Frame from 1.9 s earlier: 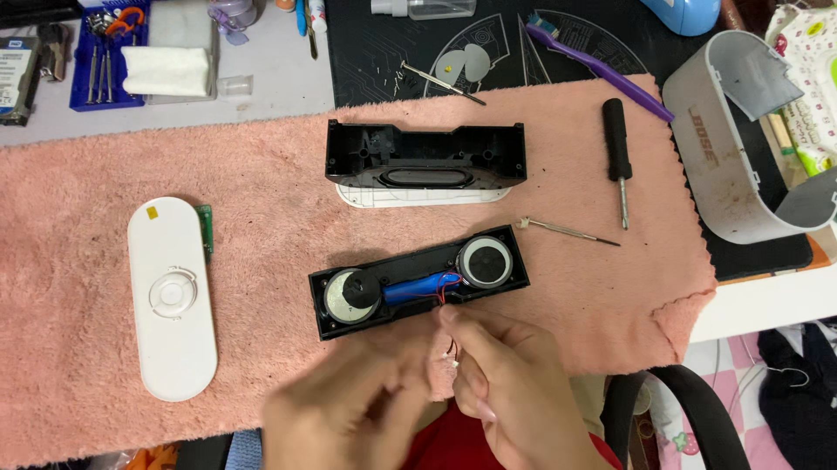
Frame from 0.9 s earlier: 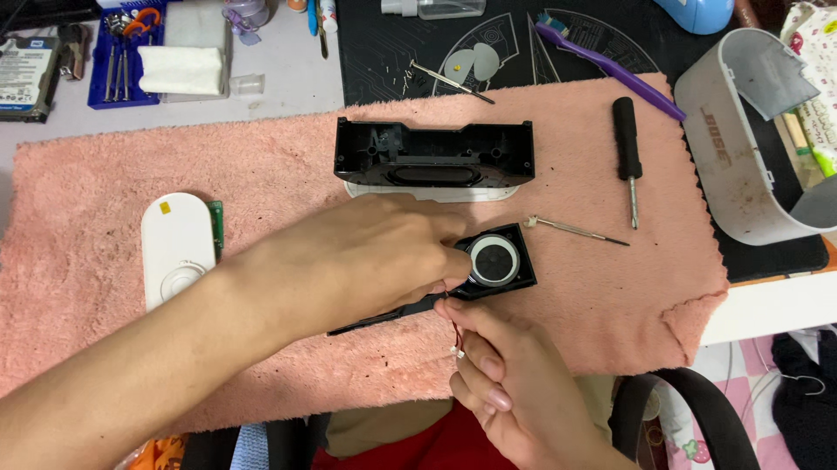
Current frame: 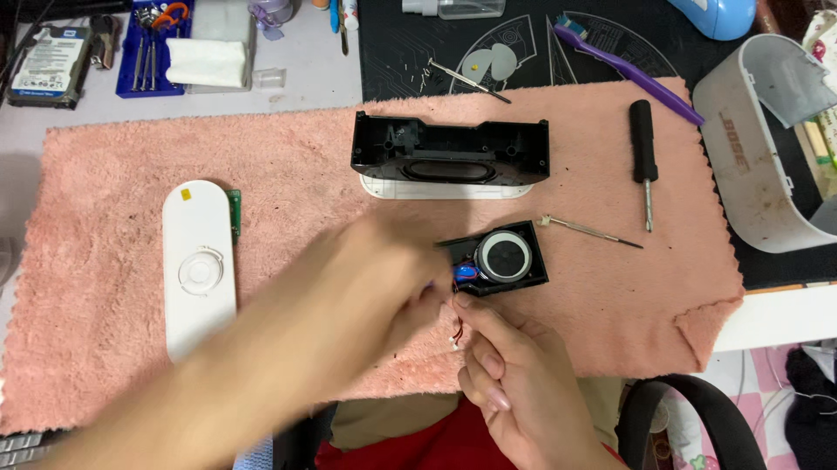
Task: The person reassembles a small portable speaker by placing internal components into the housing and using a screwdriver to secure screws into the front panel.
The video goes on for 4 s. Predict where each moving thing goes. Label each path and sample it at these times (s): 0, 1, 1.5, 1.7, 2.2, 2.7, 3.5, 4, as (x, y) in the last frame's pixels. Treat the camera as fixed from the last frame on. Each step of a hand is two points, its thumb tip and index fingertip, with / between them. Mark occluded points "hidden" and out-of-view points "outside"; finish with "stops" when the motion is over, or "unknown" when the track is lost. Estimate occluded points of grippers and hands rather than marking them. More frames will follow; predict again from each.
small white wire tie: (545, 219) (549, 215) (532, 283) (507, 312) (484, 336) (467, 369) (432, 314) (439, 322)
left hand: (423, 290)/(400, 324) (448, 322)/(466, 278) (499, 325)/(509, 272) (500, 340)/(524, 298) (474, 348)/(486, 347) (471, 379)/(473, 369) (412, 348)/(429, 331) (430, 339)/(439, 319)
right hand: (458, 303)/(475, 326) (559, 228)/(548, 205) (533, 301)/(542, 295) (511, 327)/(516, 318) (503, 346)/(496, 343) (499, 382)/(470, 381) (450, 321)/(463, 306) (456, 303)/(463, 295)

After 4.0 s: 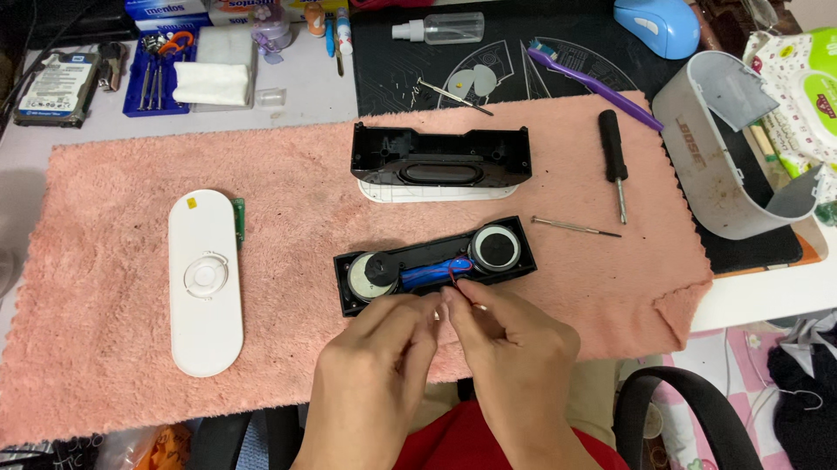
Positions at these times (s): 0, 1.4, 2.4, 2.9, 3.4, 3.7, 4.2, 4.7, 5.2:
red and black wires with white connectors: (455, 287) (464, 266) (462, 278) (460, 278) (461, 276) (463, 270) (461, 272) (468, 288) (466, 294)
left hand: (431, 324)/(439, 305) (460, 282)/(432, 298) (450, 298)/(433, 315) (450, 272)/(443, 283) (466, 278)/(469, 282) (462, 278)/(472, 281) (462, 283)/(475, 282) (460, 285)/(475, 288) (462, 284)/(480, 290)
right hand: (453, 294)/(459, 285) (477, 279)/(483, 278) (470, 300)/(487, 317) (477, 313)/(499, 336) (479, 303)/(503, 330) (469, 293)/(499, 325) (486, 304)/(492, 329) (491, 287)/(483, 274) (474, 292)/(467, 277)

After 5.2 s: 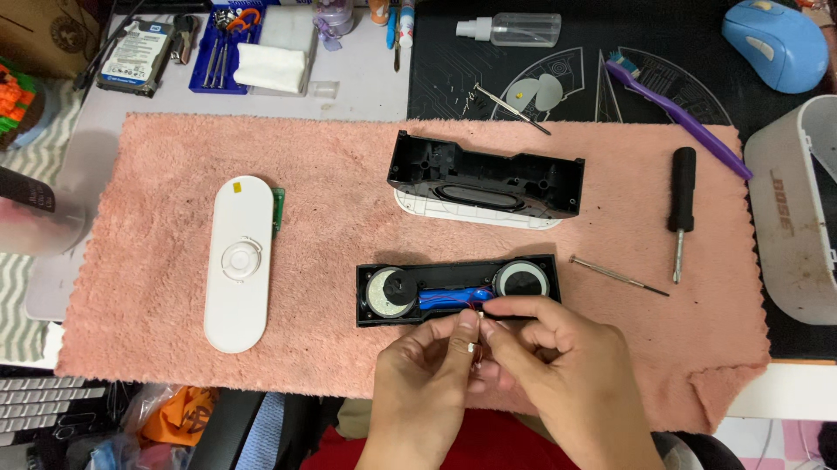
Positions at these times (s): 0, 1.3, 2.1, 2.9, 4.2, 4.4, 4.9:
right hand: (485, 332)/(482, 313) (494, 323)/(487, 336) (488, 323)/(491, 332) (490, 328)/(489, 334) (496, 349)/(496, 326) (488, 334)/(488, 332) (481, 327)/(478, 320)

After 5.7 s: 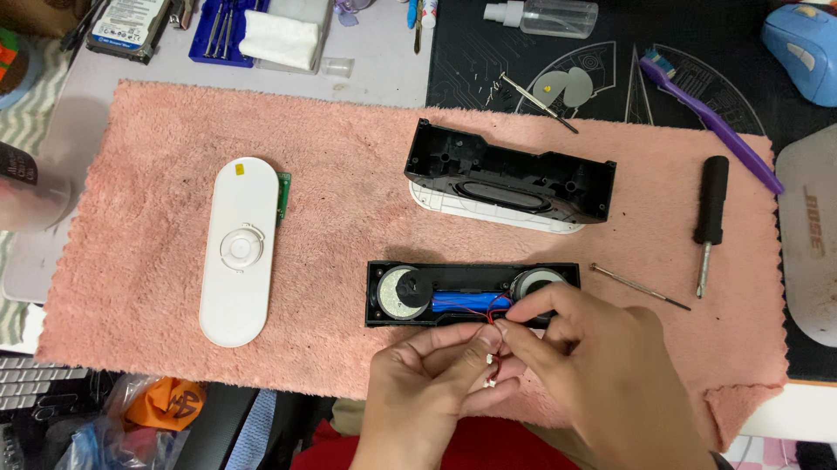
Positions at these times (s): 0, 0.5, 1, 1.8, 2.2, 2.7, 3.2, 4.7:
red and black wires with white connectors: (493, 342) (483, 339) (486, 329) (490, 322) (491, 329) (502, 335) (492, 348) (495, 343)
left hand: (498, 319)/(511, 322) (486, 334)/(504, 345) (494, 347)/(510, 323) (534, 401)/(485, 303) (559, 448)/(493, 322) (552, 422)/(485, 350) (530, 396)/(494, 344) (495, 357)/(481, 330)
right hand: (513, 307)/(508, 287) (505, 360)/(491, 332) (495, 365)/(499, 326) (487, 363)/(490, 323) (500, 373)/(499, 320) (576, 369)/(559, 342) (570, 372)/(560, 344) (524, 343)/(518, 311)

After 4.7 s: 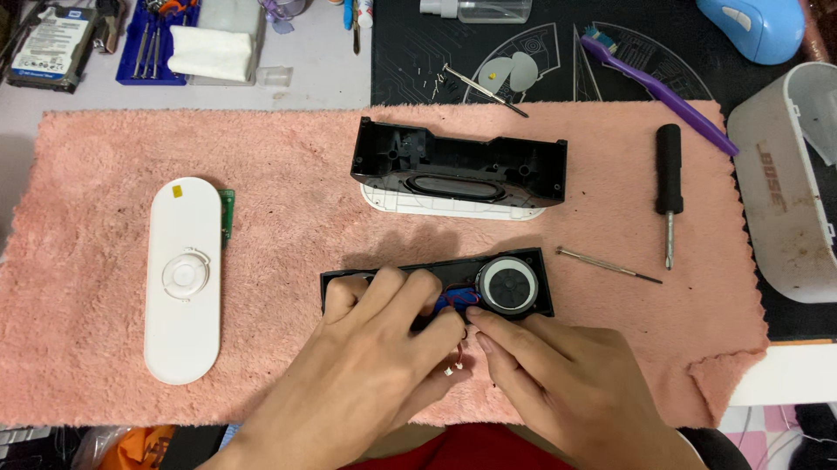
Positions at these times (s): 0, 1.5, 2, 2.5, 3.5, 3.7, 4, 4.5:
red and black wires with white connectors: (460, 346) (443, 346) (442, 344) (440, 343) (443, 354) (443, 353) (443, 353) (434, 348)
left hand: (463, 360)/(443, 334) (442, 316)/(455, 291) (442, 317)/(474, 292) (441, 319)/(486, 271) (433, 348)/(446, 329) (384, 357)/(397, 300) (349, 390)/(345, 360) (423, 412)/(416, 347)
right hand: (491, 341)/(478, 309) (449, 318)/(461, 410) (452, 321)/(433, 380) (447, 326)/(430, 375) (519, 370)/(515, 351) (548, 366)/(542, 348) (514, 367)/(499, 348) (445, 349)/(435, 359)

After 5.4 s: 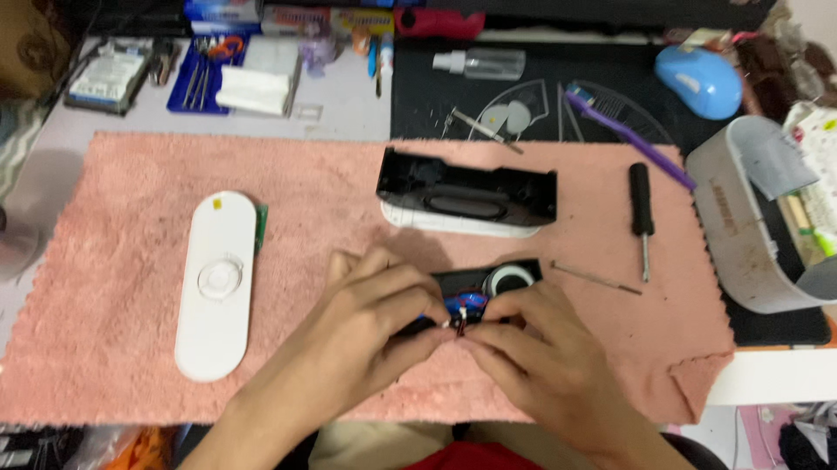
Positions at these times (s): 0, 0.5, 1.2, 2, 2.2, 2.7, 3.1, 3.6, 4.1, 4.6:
white oval speaker panel: (216, 283) (216, 283) (223, 281) (151, 267) (141, 274) stops
green circuit board: (262, 226) (262, 226) (262, 226) (262, 226) (233, 227) (222, 236) (249, 268) (415, 407) (394, 412) (269, 271)
left hand: (457, 337)/(443, 327) (451, 343)/(471, 336) (270, 266)/(184, 221) (233, 256)/(186, 178) (243, 256)/(209, 168) (228, 252)/(223, 183) (254, 292)/(252, 226) (420, 443)/(422, 383) (385, 420)/(393, 391) (262, 262)/(272, 239)
right hand: (468, 333)/(473, 337) (537, 272)/(539, 265) (513, 275)/(510, 258) (551, 278)/(550, 259) (548, 287)/(547, 263) (543, 292)/(546, 270) (532, 338)/(526, 321) (463, 444)/(442, 418) (470, 416)/(477, 401) (559, 298)/(534, 284)

